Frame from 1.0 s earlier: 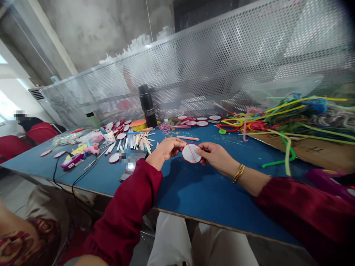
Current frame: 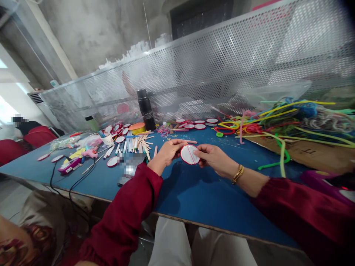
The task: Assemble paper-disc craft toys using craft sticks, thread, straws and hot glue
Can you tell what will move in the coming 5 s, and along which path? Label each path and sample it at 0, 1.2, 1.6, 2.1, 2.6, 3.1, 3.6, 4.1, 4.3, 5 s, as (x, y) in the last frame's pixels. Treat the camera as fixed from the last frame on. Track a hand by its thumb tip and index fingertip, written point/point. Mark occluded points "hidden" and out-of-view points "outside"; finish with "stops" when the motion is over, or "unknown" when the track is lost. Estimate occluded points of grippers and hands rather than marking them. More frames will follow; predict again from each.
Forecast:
white paper disc with red rim and thread: (190, 154) (197, 143) (197, 143) (194, 145) (195, 146) (195, 146) (192, 151) (199, 144) stops
left hand: (188, 143)/(187, 144) (200, 151)/(194, 154) (203, 155)/(198, 155) (199, 157)/(195, 158) (198, 158)/(195, 160) (193, 142)/(193, 144) (191, 142)/(190, 141) (198, 151)/(195, 138) stops
right hand: (189, 152)/(196, 154) (197, 141)/(204, 145) (197, 141)/(204, 146) (196, 144)/(201, 148) (197, 145)/(202, 148) (197, 145)/(201, 147) (192, 148)/(198, 151) (199, 143)/(205, 145) stops

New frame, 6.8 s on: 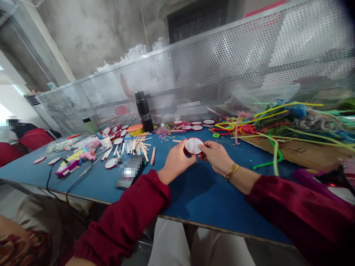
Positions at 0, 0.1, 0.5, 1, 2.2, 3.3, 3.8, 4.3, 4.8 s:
white paper disc with red rim and thread: (194, 146) (194, 146) (193, 148) (190, 153) (190, 151) stops
left hand: (197, 156)/(194, 143) (197, 156)/(195, 143) (189, 144)/(187, 140) (186, 145)/(189, 144) (179, 146)/(182, 143) (196, 160)/(191, 166) unknown
right hand: (196, 145)/(200, 148) (195, 145)/(200, 148) (193, 147)/(199, 149) (189, 152)/(195, 153) (195, 149)/(196, 150) (164, 141)/(166, 143) unknown

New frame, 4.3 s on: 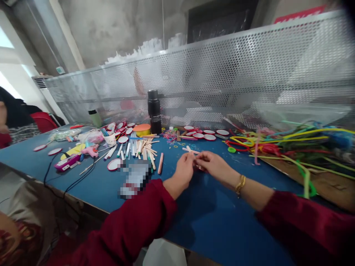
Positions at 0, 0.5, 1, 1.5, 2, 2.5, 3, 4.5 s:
wooden craft stick: (190, 151) (193, 156) (199, 156) (203, 162) (205, 163) (203, 162) (206, 168) (215, 174)
purple pen-shaped craft tool: (189, 137) (189, 137) (189, 137) (189, 137) (189, 137) (191, 137) (251, 147) (239, 176)
left hand: (194, 154)/(199, 156) (195, 153)/(199, 162) (199, 150)/(205, 167) (211, 159)/(210, 168) (210, 160)/(211, 169) (205, 164)/(210, 168) (209, 164)/(213, 164) (224, 172)/(222, 174)
right hand: (195, 158)/(197, 160) (205, 152)/(207, 156) (177, 153)/(178, 154) (198, 141)/(198, 142) (199, 136)/(198, 136) (196, 137)/(197, 137) (244, 142)/(255, 150) (226, 166)/(226, 168)

